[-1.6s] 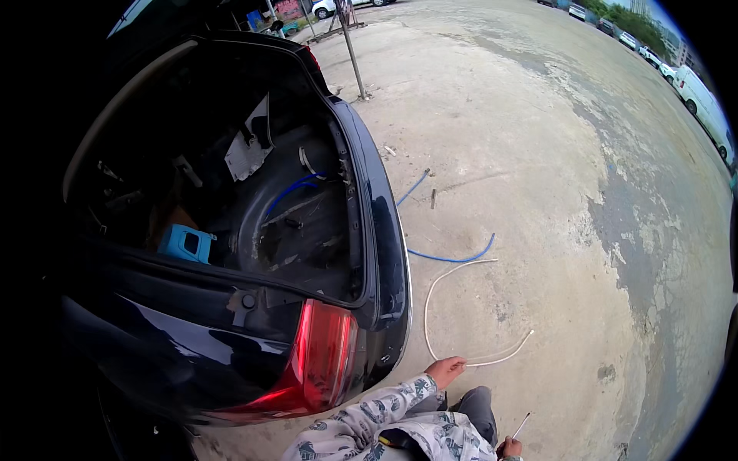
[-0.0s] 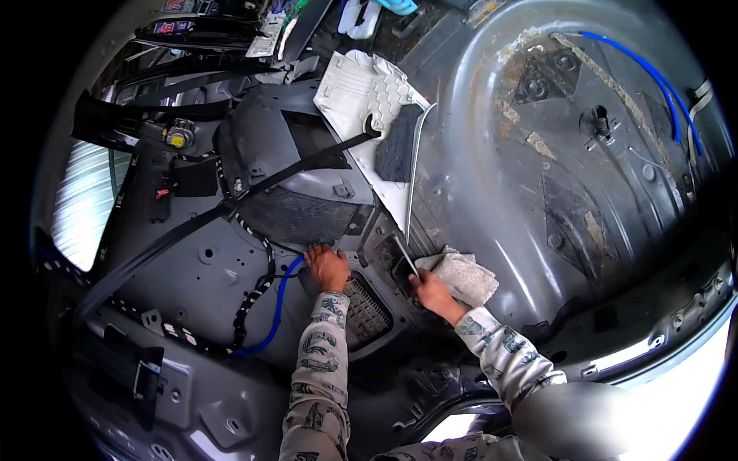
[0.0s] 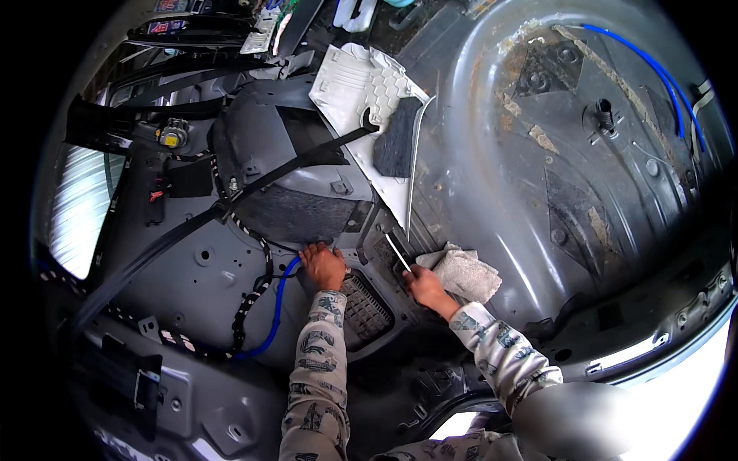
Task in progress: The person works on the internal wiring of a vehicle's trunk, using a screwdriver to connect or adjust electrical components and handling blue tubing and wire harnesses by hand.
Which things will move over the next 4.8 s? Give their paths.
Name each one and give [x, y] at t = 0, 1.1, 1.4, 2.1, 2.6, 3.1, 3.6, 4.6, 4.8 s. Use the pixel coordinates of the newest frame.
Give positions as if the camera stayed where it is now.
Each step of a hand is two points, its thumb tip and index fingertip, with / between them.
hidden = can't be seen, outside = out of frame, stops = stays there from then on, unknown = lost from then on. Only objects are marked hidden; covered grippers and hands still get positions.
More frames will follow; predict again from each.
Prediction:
screwdriver with red and black handle: [406, 265] [392, 248] stops
blue hose with black rubber end fitting: [279, 294] [309, 262] [309, 261] [312, 263] [314, 264] [351, 277] [348, 274] [306, 282] [307, 281]
left hand: [334, 251]/[320, 246] [314, 267]/[318, 256] [312, 267]/[317, 255] [311, 266]/[316, 252] [316, 267]/[315, 251] [353, 282]/[351, 270] [364, 277]/[357, 264] [364, 275]/[363, 265] [364, 275]/[364, 265]
right hand: [404, 271]/[410, 277] [315, 247]/[314, 257] [313, 248]/[315, 259] [315, 248]/[319, 258] [316, 250]/[319, 259] [357, 281]/[356, 280] [375, 272]/[376, 265] [375, 272]/[381, 262] [370, 270]/[377, 266]

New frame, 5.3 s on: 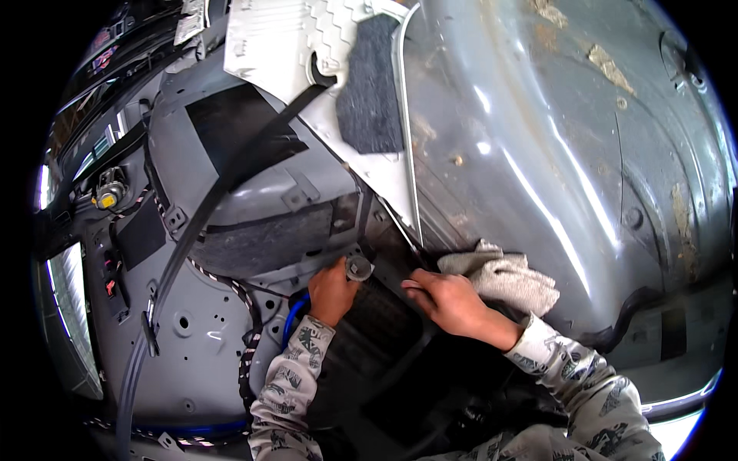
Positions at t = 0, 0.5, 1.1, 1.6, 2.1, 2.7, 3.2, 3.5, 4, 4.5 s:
blue hose with black rubber end fitting: [292, 316] [292, 305] [289, 353] [279, 322] [278, 321] [275, 321] [273, 326] [271, 327] [271, 327] [278, 337]
small round red cap: [408, 285] [428, 255] [451, 221] stops
left hand: [358, 279]/[345, 265] [335, 267]/[326, 271] [341, 264]/[329, 257] [322, 266]/[321, 264] [324, 260]/[321, 255] [323, 262]/[322, 253] [319, 265]/[325, 251] [315, 270]/[321, 264] [316, 263]/[322, 255] [321, 260]/[321, 247]
right hand: [409, 297]/[411, 291] [443, 260]/[448, 237] [352, 256]/[357, 252] [332, 259]/[337, 257] [327, 253]/[335, 252] [319, 253]/[332, 255] [318, 250]/[330, 254] [317, 250]/[328, 257] [318, 246]/[330, 251] [330, 251]/[323, 244]

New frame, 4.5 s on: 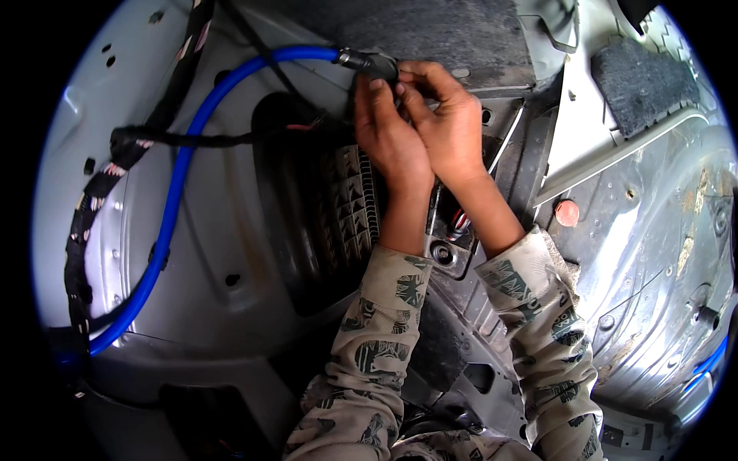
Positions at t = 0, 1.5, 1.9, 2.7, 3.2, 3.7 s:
blue hose with black rubber end fitting: [187, 150] [197, 138] [200, 136] [213, 109] [200, 130] [219, 128]
left hand: [373, 82]/[385, 68] [360, 92]/[388, 71] [360, 88]/[359, 73] [345, 120]/[358, 71] [378, 128]/[361, 69] [420, 109]/[376, 67]
right hand: [404, 86]/[405, 69] [382, 77]/[398, 86] [371, 83]/[386, 91] [368, 80]/[371, 86] [430, 167]/[442, 158] [477, 221]/[485, 190]

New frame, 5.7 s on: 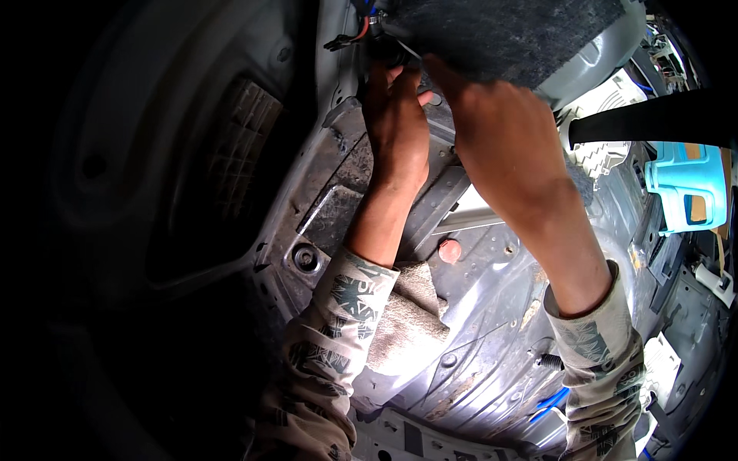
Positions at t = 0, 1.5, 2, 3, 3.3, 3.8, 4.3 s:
screwdriver with red and black handle: [422, 60] [424, 91] [425, 96] [418, 94] [427, 85] [417, 75] [411, 103]
blue hose with black rubber end fitting: [370, 7] outside [375, 1] outside outside outside outside
left hand: [414, 72]/[415, 63] [401, 99]/[382, 58] [402, 102]/[379, 57] [402, 95]/[377, 56] [410, 99]/[379, 54] [404, 99]/[380, 55] [382, 96]/[380, 56]
right hand: [464, 110]/[451, 88] [452, 139]/[439, 97] [453, 152]/[441, 101] [446, 154]/[437, 96] [457, 147]/[447, 86] [453, 134]/[446, 97] [432, 145]/[424, 104]

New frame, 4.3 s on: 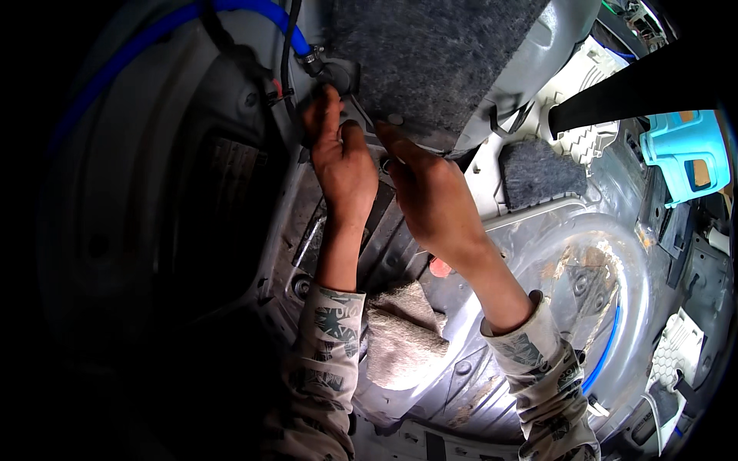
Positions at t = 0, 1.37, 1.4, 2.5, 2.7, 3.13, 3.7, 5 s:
screwdriver with red and black handle: [372, 127] [387, 184] [389, 185] [393, 185] [405, 178] [408, 180] [405, 178] [394, 187]
left hand: [345, 125]/[336, 85] [364, 93]/[400, 127] [368, 93]/[404, 127] [369, 90]/[404, 121] [378, 85]/[411, 126] [378, 88]/[410, 128] [375, 87]/[407, 127] [357, 98]/[396, 126]
right hand: [398, 166]/[383, 126] [397, 232]/[397, 185] [402, 239]/[402, 192] [404, 230]/[410, 187] [415, 225]/[417, 186] [420, 228]/[419, 188] [419, 226]/[420, 185] [408, 230]/[406, 192]

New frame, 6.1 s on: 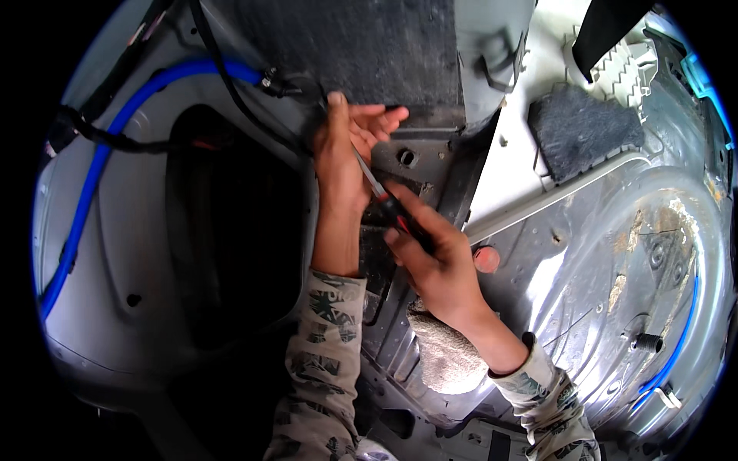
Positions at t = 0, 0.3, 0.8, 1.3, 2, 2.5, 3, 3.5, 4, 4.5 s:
screwdriver with red and black handle: [377, 189] [391, 186] [392, 189] [385, 191] [373, 195] [378, 195] [378, 196] [373, 196] [367, 193] [376, 192]
right hand: [393, 237]/[393, 192] [409, 233]/[408, 190] [411, 233]/[407, 191] [407, 227]/[396, 193] [386, 230]/[383, 195] [392, 228]/[385, 196] [393, 231]/[388, 197] [388, 227]/[383, 196] [380, 227]/[375, 194] [388, 227]/[387, 193]

